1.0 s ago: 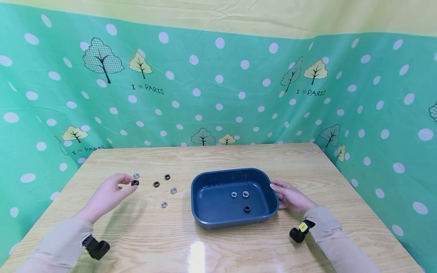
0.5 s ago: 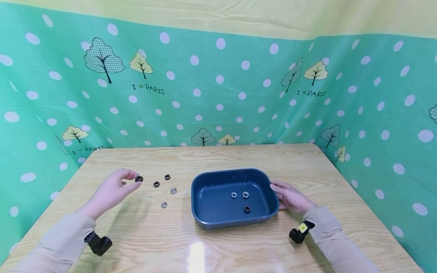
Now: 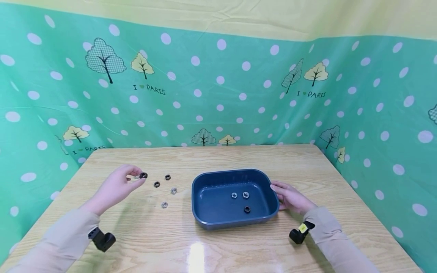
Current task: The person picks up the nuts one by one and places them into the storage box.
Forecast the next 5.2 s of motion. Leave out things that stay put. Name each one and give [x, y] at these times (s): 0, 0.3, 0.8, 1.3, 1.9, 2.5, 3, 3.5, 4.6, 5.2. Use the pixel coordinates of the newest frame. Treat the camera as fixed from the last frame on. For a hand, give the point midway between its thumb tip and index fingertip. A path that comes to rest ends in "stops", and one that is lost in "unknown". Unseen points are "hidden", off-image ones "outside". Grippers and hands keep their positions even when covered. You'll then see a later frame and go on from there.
black hex nut: [143, 175] [149, 175] [163, 173] [179, 170] [196, 166] [211, 159] [223, 158] [232, 159] [244, 181] [243, 195]
left hand: [139, 178] [145, 176] [160, 174] [175, 173] [194, 169] [210, 162] [222, 160] [231, 162] [243, 184] [241, 197]

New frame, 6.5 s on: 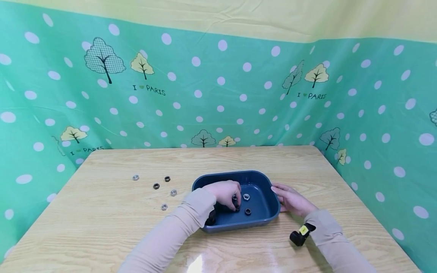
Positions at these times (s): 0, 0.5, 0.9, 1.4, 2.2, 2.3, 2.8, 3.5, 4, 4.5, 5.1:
left hand: [235, 211] [234, 211] [235, 211] [235, 211] [243, 196] [243, 194] [242, 188] [239, 185] [232, 183] [220, 181] [199, 187]

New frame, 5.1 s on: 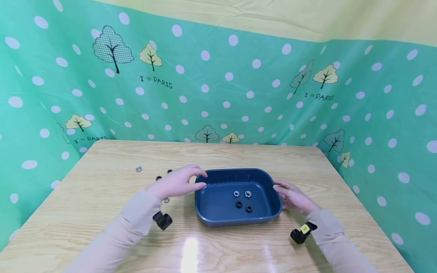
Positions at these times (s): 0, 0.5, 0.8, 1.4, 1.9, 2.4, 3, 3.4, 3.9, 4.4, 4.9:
left hand: [203, 182] [185, 185] [177, 189] [162, 199] stops

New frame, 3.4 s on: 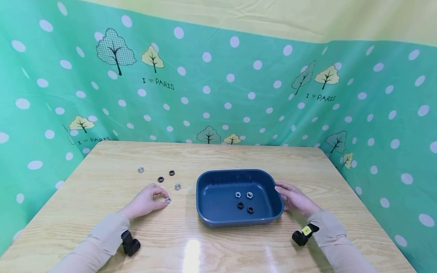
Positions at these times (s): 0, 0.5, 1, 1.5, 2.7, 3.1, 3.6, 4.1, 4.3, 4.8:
silver hex nut: [167, 200] [167, 200] [167, 199] [167, 198] [168, 189] [171, 187] [179, 181] [191, 170] [196, 169] [211, 163]
left hand: [164, 204] [164, 203] [164, 202] [164, 202] [164, 192] [167, 190] [176, 183] [188, 173] [193, 171] [208, 166]

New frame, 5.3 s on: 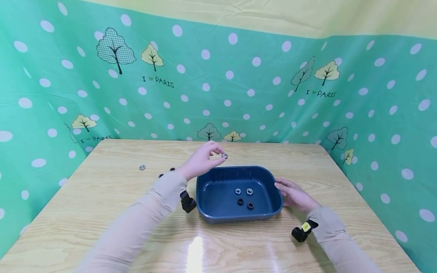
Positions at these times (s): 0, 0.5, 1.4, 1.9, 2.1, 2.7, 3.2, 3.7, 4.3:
silver hex nut: [224, 155] [236, 154] [247, 160] [255, 170] [258, 178] [259, 186] [257, 193] [256, 196] [255, 198]
left hand: [222, 159] [234, 156] [246, 162] [254, 173] [257, 180] [257, 189] [255, 196] [253, 199] [252, 201]

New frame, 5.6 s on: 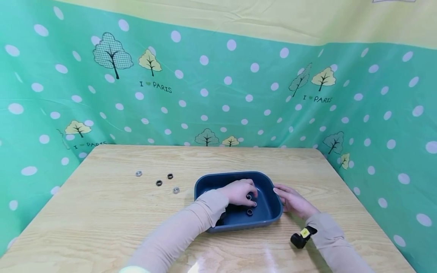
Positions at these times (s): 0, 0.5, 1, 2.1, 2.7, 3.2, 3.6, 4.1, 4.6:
left hand: [254, 203] [257, 194] [252, 185] [212, 186] [194, 186] [177, 187] [171, 189] [170, 192] [171, 192]

